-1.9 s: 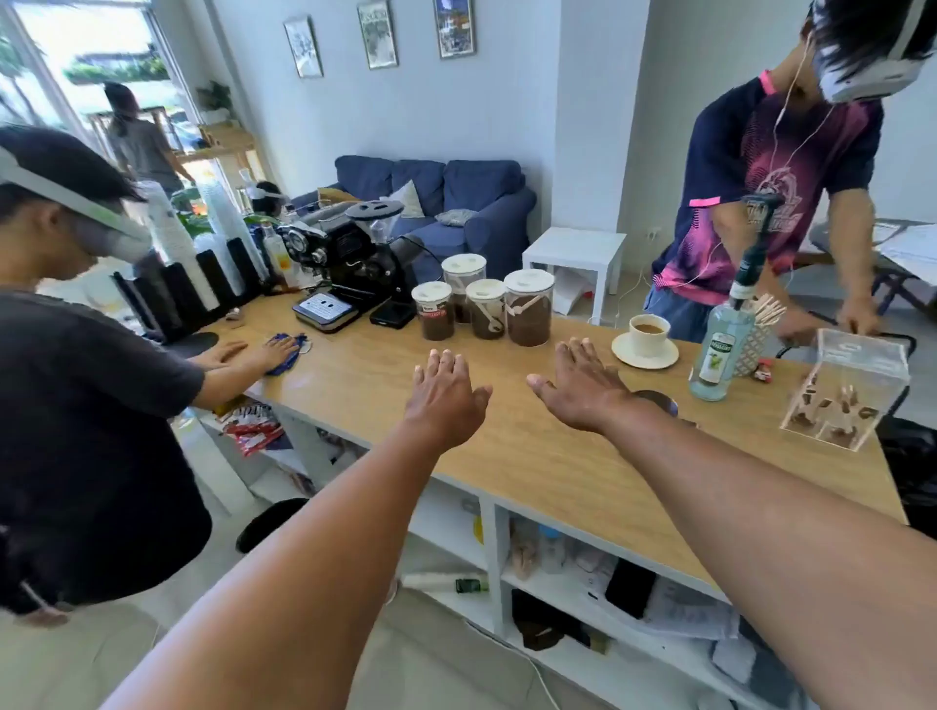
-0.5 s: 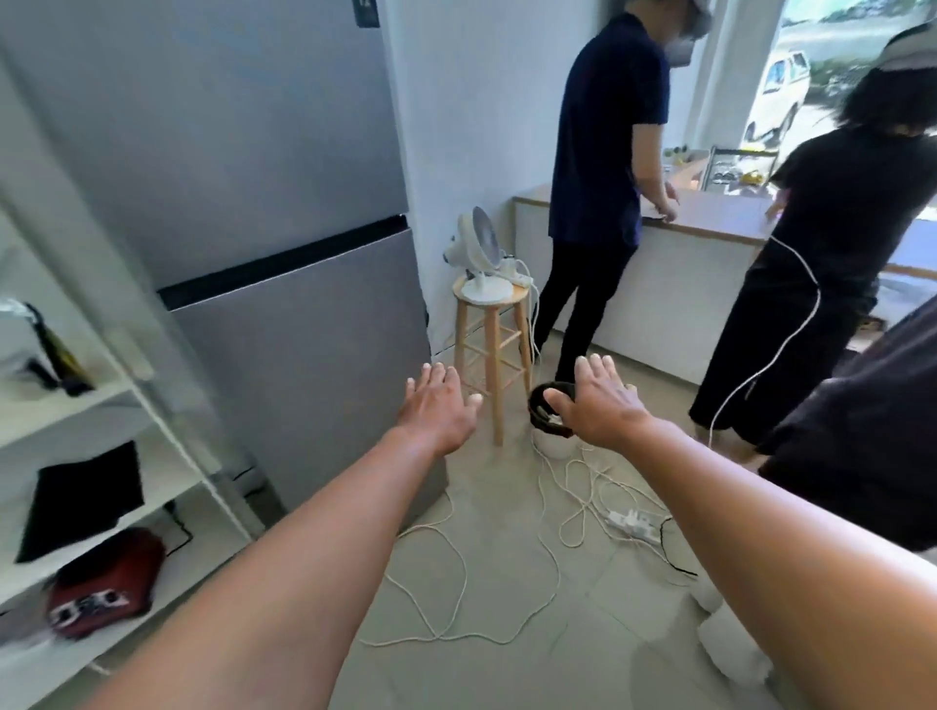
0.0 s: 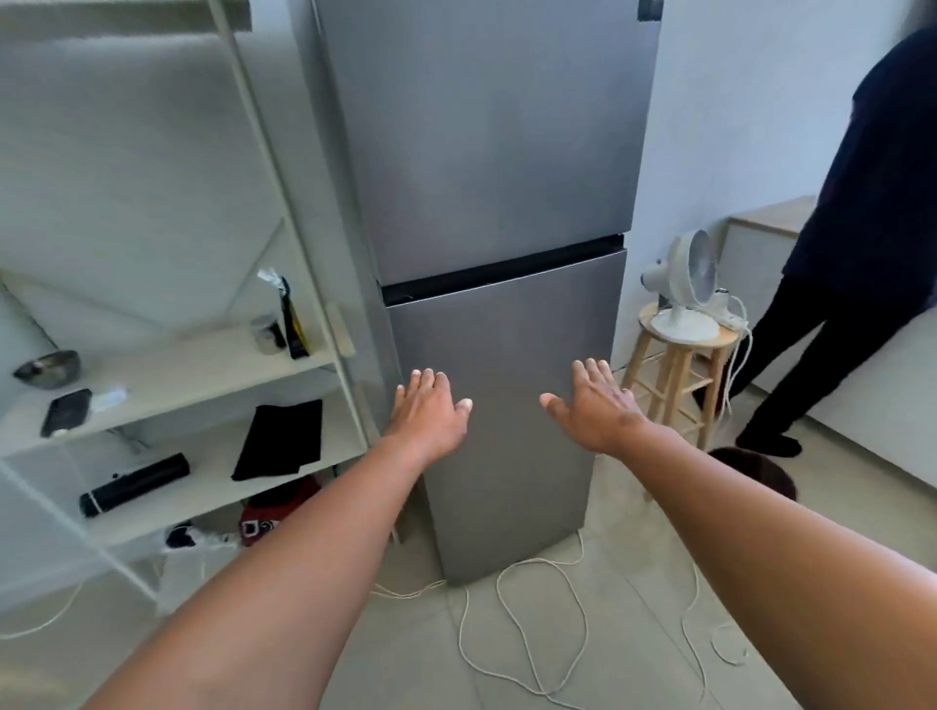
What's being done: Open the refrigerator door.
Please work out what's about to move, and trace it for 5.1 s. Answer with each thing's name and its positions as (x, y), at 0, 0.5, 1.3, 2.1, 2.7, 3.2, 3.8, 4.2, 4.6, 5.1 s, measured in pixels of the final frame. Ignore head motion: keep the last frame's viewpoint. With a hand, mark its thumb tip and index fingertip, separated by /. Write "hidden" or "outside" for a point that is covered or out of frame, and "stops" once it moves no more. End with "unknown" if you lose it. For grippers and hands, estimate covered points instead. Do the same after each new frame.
gray lower refrigerator door: (509, 417) (509, 417) (500, 386) (504, 402) (548, 414) (600, 451) (664, 435) (697, 427) (699, 427) (667, 472)
left hand: (461, 398)/(433, 380) (381, 357)/(362, 348) (396, 303)/(379, 316) (410, 314)/(401, 332) (503, 352)/(509, 344) (652, 348)/(672, 332) (774, 336)/(798, 296) (801, 333)/(825, 287) (808, 333)/(829, 285) (653, 469)/(667, 456)
right hand: (539, 394)/(574, 361) (432, 343)/(453, 314) (429, 313)/(440, 293) (443, 310)/(454, 315) (562, 354)/(551, 343) (715, 381)/(705, 368) (829, 357)/(891, 326) (880, 341)/(934, 311) (872, 338)/outside (753, 519)/(781, 519)

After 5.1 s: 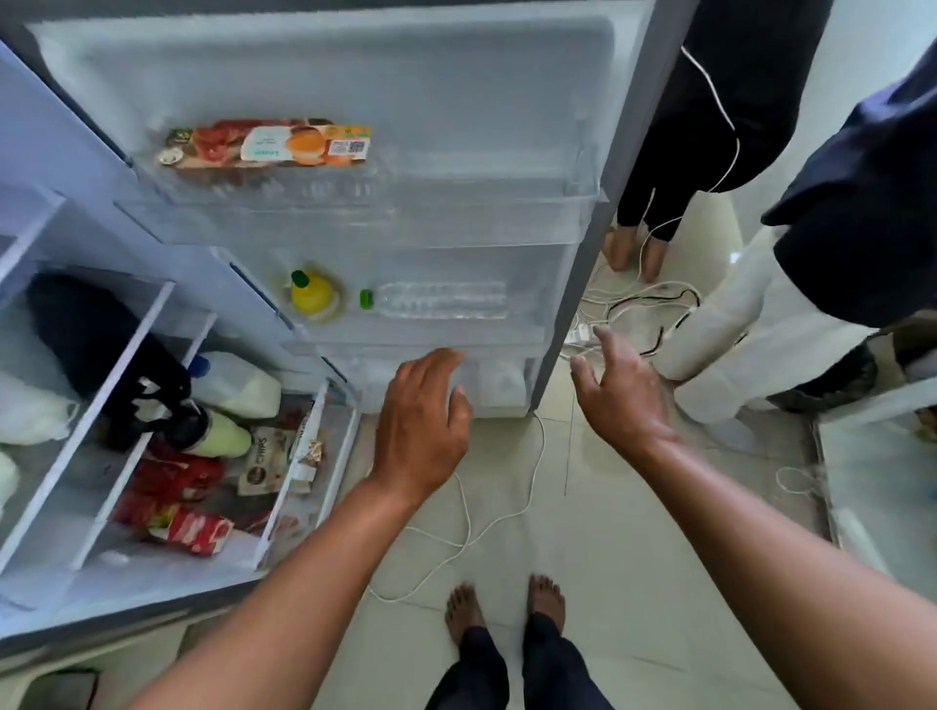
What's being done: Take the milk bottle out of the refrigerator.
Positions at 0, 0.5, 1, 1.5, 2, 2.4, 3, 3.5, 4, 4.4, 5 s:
gray lower refrigerator door: (403, 227) (403, 227) (403, 227) (403, 227) (403, 227) (403, 227) (403, 227) (456, 234) (434, 259) (452, 284) (410, 437)
white plastic milk bottle: (501, 384) (501, 384) (502, 378) (532, 413) (611, 426) (654, 392) (863, 336) outside outside outside outside
white round bottle cap: hidden (506, 366) (505, 360) (542, 420) (640, 414) (684, 292) (802, 188) outside outside outside (793, 227)
left hand: (453, 396)/(452, 360) (485, 399)/(477, 394) (488, 398)/(491, 379) (505, 436)/(508, 427) (532, 455)/(551, 453) (556, 402)/(577, 409) (639, 371)/(656, 378) outside outside (771, 42)/(723, 42) (549, 411)/(537, 346)
right hand: (579, 360)/(594, 332) (520, 392)/(533, 382) (510, 391)/(517, 387) (549, 441)/(554, 438) (634, 462)/(645, 458) (668, 388)/(681, 402) (819, 306)/(814, 338) outside outside outside (822, 382)/(821, 402)

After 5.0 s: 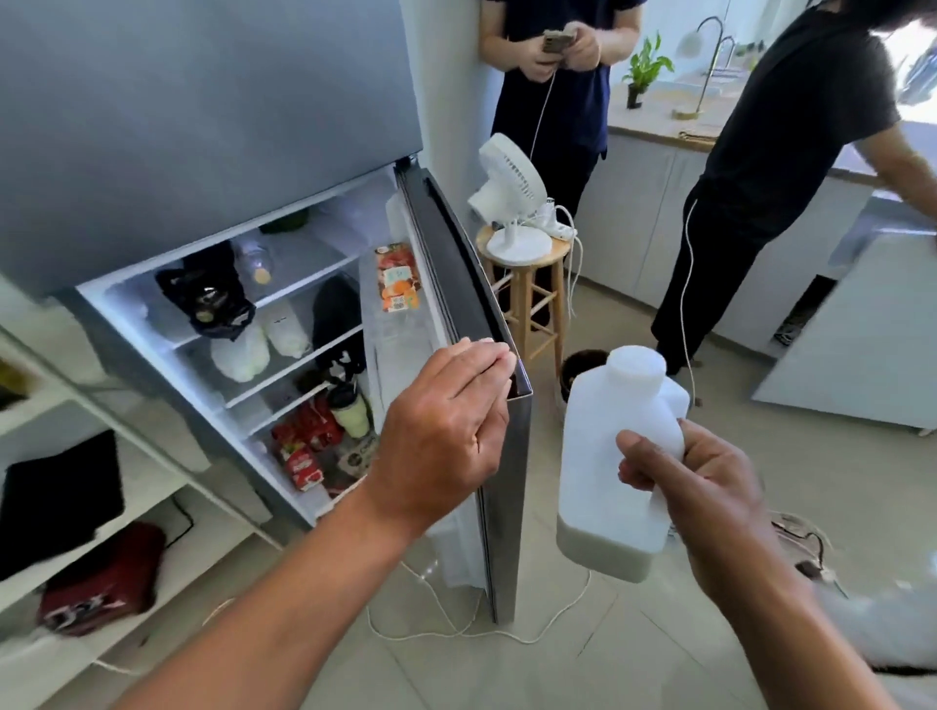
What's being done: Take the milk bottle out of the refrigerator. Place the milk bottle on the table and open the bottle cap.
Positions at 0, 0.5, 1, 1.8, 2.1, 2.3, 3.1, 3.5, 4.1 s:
gray lower refrigerator door: (447, 395) (353, 400) (285, 378) (247, 378) (239, 367) stops
white plastic milk bottle: (618, 466) (409, 452) (246, 430) (202, 380) (205, 397) (252, 393) (351, 383) (502, 415) outside
white round bottle cap: (635, 365) (395, 354) (211, 333) (151, 284) (159, 301) (214, 299) (341, 296) (526, 329) outside
left hand: (492, 382)/(500, 357) (236, 401)/(247, 377) (80, 375)/(103, 360) (84, 374)/(78, 306) (145, 402)/(162, 381) (231, 444)/(257, 450) (339, 432)/(360, 426) (471, 450)/(495, 455) outside
right hand: (619, 436)/(628, 458) (402, 426)/(417, 447) (243, 401)/(255, 418) (191, 351)/(204, 365) (195, 366)/(207, 377) (215, 368)/(228, 378) (329, 362)/(348, 375) (496, 403)/(508, 419) outside

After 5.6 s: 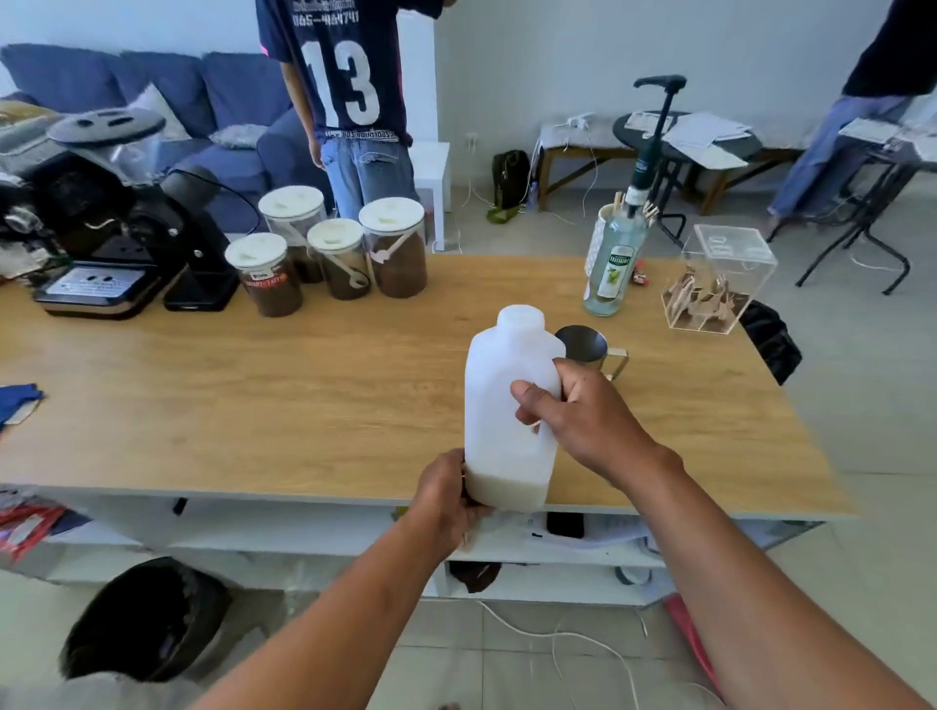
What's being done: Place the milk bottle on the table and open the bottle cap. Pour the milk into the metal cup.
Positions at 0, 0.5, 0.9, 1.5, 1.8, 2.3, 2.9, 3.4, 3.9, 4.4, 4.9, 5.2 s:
white plastic milk bottle: (511, 413) (503, 391) (498, 361) (501, 352) (502, 355) (502, 357) (503, 357) (503, 357) (504, 356) (505, 358) (516, 372) (523, 374)
white round bottle cap: (520, 319) (517, 314) (508, 296) (507, 278) (510, 283) (513, 285) (511, 284) (508, 283) (509, 282) (446, 311) (448, 428) (446, 429)
left hand: (467, 461)/(490, 458) (458, 428)/(483, 431) (463, 398)/(481, 404) (488, 281)/(500, 257) (508, 291)/(523, 262) (521, 291)/(523, 261) (535, 288)/(507, 265) (521, 292)/(509, 263) (517, 287)/(515, 258) (457, 312)/(446, 298) (444, 435)/(444, 413) (473, 428)/(470, 396)
right hand: (518, 382)/(525, 398) (509, 362)/(511, 367) (508, 340)/(511, 342) (510, 330)/(515, 344) (510, 331)/(519, 340) (509, 330)/(523, 335) (509, 332)/(521, 338) (510, 333)/(521, 335) (510, 333)/(521, 335) (512, 338)/(521, 349) (530, 363)/(534, 366) (535, 356)/(536, 372)

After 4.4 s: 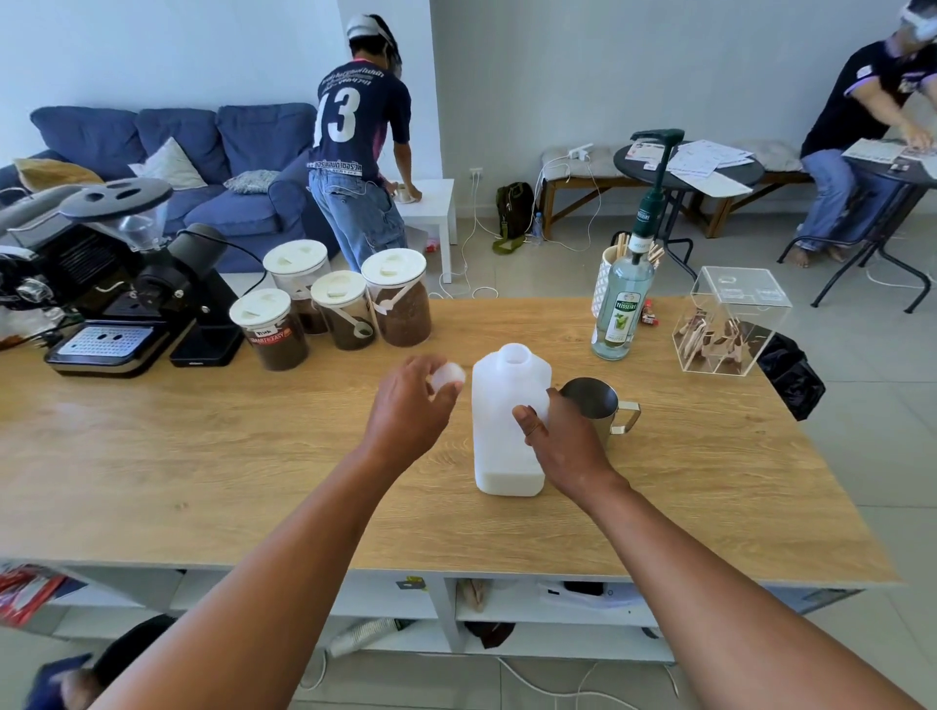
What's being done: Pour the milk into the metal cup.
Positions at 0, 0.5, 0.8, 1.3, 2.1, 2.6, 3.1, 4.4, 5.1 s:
white plastic milk bottle: (509, 425) (521, 444) (529, 444) (585, 467) (685, 487) (711, 501) (706, 498) (703, 494) (711, 487)
white round bottle cap: (447, 378) (453, 493) stops
left hand: (457, 381)/(446, 365) (449, 502)/(449, 476) (479, 499)/(474, 462) (562, 513)/(568, 476) (650, 505)/(660, 498) (668, 512)/(682, 515) (670, 506)/(684, 512) (664, 502)/(678, 512) (672, 493)/(686, 508)
right hand: (516, 405)/(526, 414) (535, 434)/(540, 436) (540, 426)/(543, 441) (583, 415)/(611, 441) (648, 401)/(671, 406) (653, 414)/(668, 416) (644, 413)/(657, 413) stops

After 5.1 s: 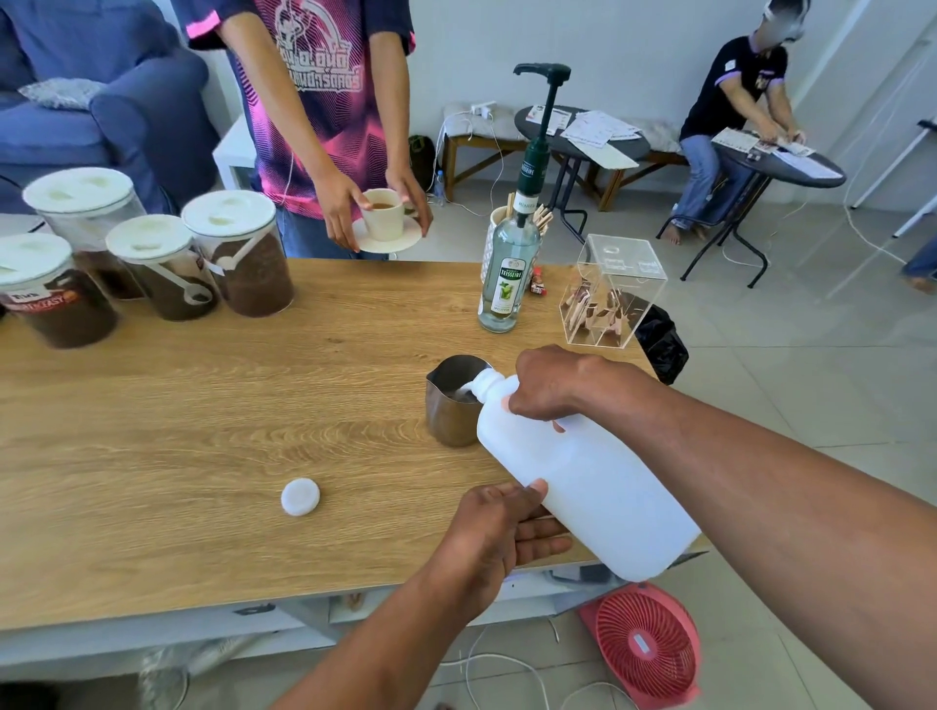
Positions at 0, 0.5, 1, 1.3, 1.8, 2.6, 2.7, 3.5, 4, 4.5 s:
white plastic milk bottle: (583, 476) (586, 472) (586, 469) (584, 467) (587, 461) (589, 456) stops
left hand: (544, 486)/(558, 499) (546, 485)/(560, 495) (547, 483)/(560, 494) (545, 482)/(559, 491) (551, 479)/(564, 487) stops
right hand: (513, 397)/(530, 397) (511, 400)/(528, 393) (508, 398)/(526, 391) (505, 395)/(527, 385) (500, 394)/(535, 383) stops

